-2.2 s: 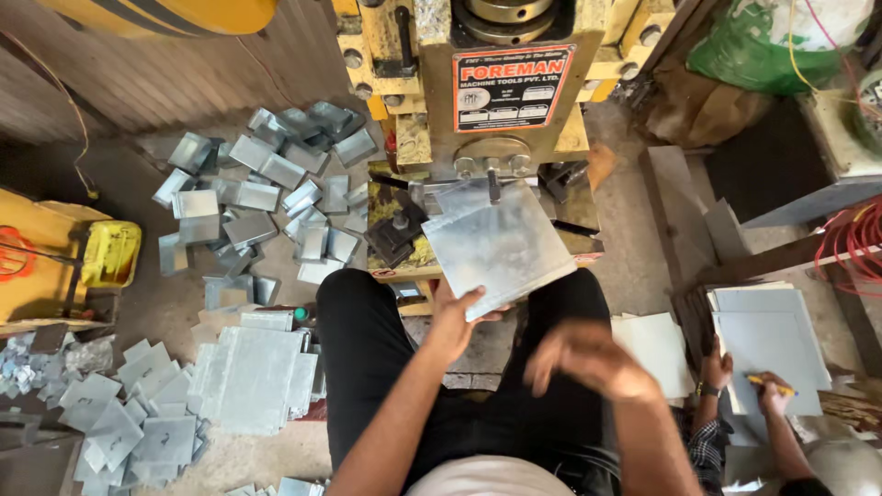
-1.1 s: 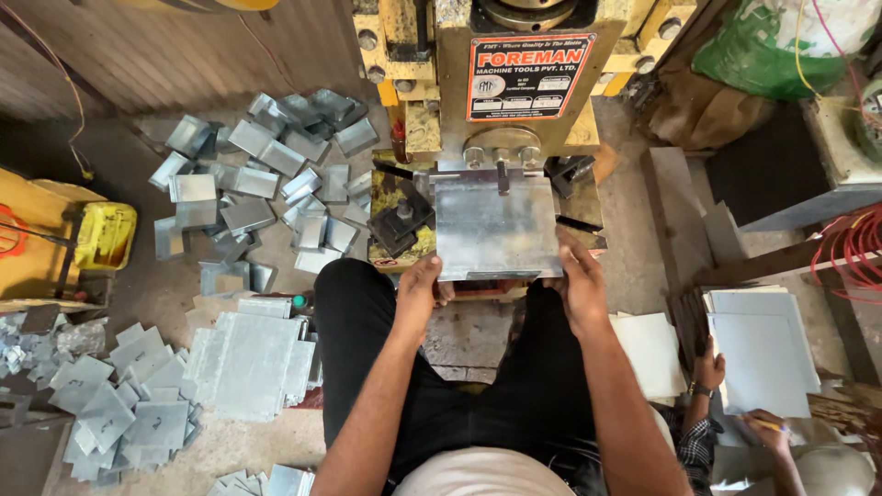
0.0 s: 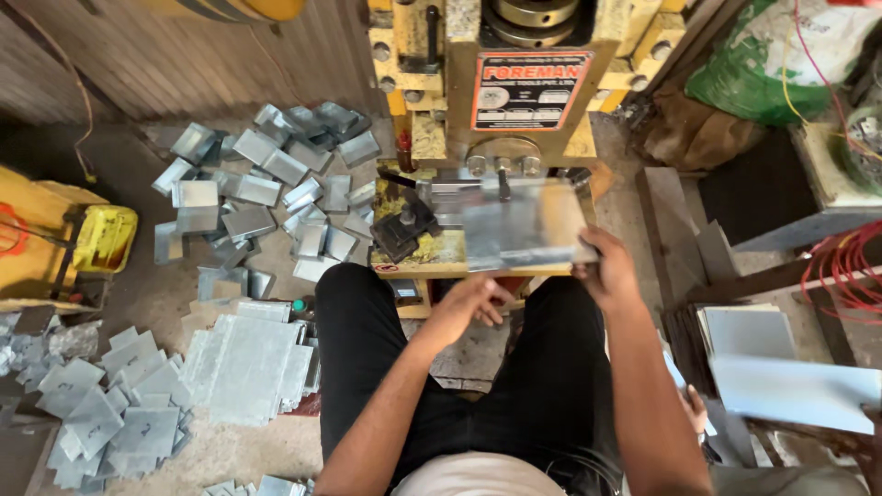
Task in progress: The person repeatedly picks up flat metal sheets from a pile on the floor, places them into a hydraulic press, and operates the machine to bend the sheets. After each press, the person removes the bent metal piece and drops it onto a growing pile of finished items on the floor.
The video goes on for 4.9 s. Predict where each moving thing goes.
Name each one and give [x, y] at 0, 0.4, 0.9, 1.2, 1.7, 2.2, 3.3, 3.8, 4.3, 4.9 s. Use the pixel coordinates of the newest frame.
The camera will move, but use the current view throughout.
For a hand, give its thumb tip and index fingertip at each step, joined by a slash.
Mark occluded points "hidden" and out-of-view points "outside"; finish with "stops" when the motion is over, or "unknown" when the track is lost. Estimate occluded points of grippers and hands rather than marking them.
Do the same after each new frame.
notched galvanized metal sheet: [524, 225] [533, 230] [492, 227] [491, 228] [492, 227] [498, 218] [533, 229] [489, 207] [496, 209] [501, 209]
left hand: [488, 280]/[504, 287] [501, 286]/[511, 272] [451, 267]/[444, 249] [449, 263]/[447, 245] [446, 293]/[455, 275] [496, 243]/[501, 257] [490, 309]/[476, 256] [456, 251]/[436, 226] [453, 247]/[440, 222] [465, 250]/[436, 223]
right hand: [588, 232]/[580, 237] [564, 272]/[561, 254] [506, 275]/[503, 277] [499, 273]/[499, 271] [498, 272]/[501, 269] [542, 273]/[548, 261] [537, 263]/[594, 250] [519, 259]/[570, 226] [530, 247]/[553, 222] [520, 246]/[569, 210]

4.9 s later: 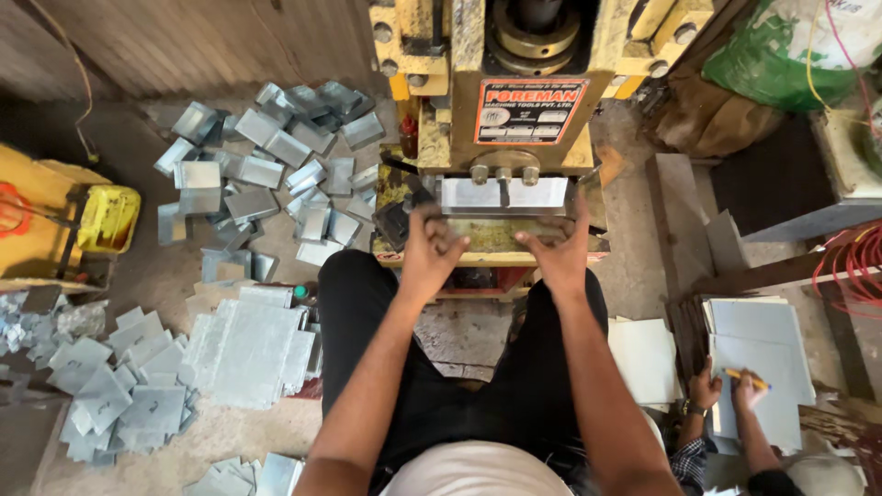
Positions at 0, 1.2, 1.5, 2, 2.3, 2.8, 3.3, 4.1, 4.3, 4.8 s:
notched galvanized metal sheet: [503, 197] [301, 226] stops
notched galvanized metal sheet: [251, 351] [251, 351] [251, 351] [251, 340] [248, 344] [265, 256] [504, 269] [498, 231] [500, 228] [504, 210]
left hand: [466, 240]/[436, 213] [265, 292]/[240, 278] [306, 321]/[297, 308] [256, 373]/[221, 393] [228, 367]/[218, 387] [232, 309]/[241, 300] [448, 274]/[460, 279] [437, 261]/[450, 258] [431, 255]/[445, 263] [413, 246]/[447, 241]
right hand: [522, 235]/[572, 198] [417, 304]/[404, 293] [409, 308]/[398, 299] [421, 302]/[411, 298] [426, 301]/[416, 297] [456, 306]/[447, 291] [554, 304]/[544, 288] [552, 265]/[561, 238] [571, 254]/[562, 235] [589, 212]/[553, 213]

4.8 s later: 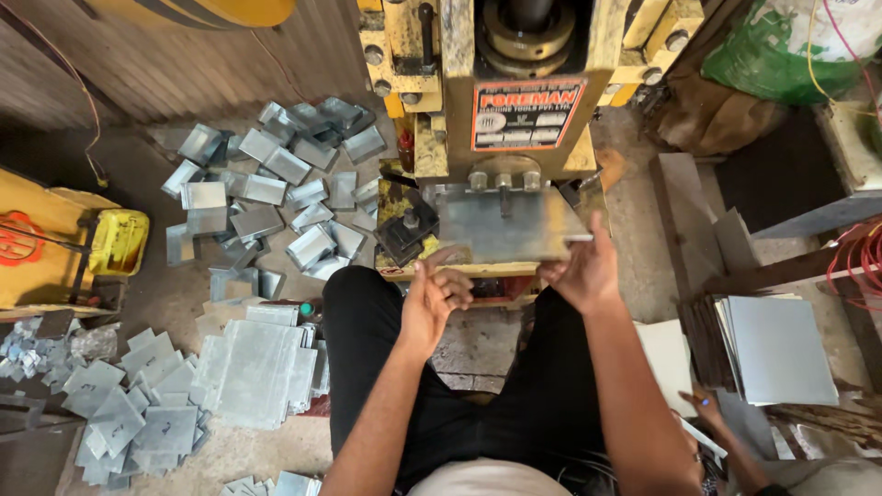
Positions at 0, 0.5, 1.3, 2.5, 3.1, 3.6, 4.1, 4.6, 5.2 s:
notched galvanized metal sheet: [507, 225] [507, 238] [501, 236] [495, 230] [499, 219] [512, 261] [486, 220] [500, 215] [503, 212]
left hand: [417, 266]/[451, 258] [465, 291]/[480, 257] [447, 277]/[457, 271] [451, 265]/[448, 242] [474, 299]/[485, 289] [492, 279]/[494, 296] [462, 270]/[435, 235] [459, 255]/[443, 219] [471, 247]/[441, 205]
right hand: [592, 224]/[556, 227] [530, 429]/[496, 428] [559, 267]/[561, 242] [507, 278]/[500, 273] [509, 283]/[514, 262] [595, 259]/[552, 252] [509, 271]/[546, 231] [525, 251]/[558, 219] [523, 231]/[550, 205]

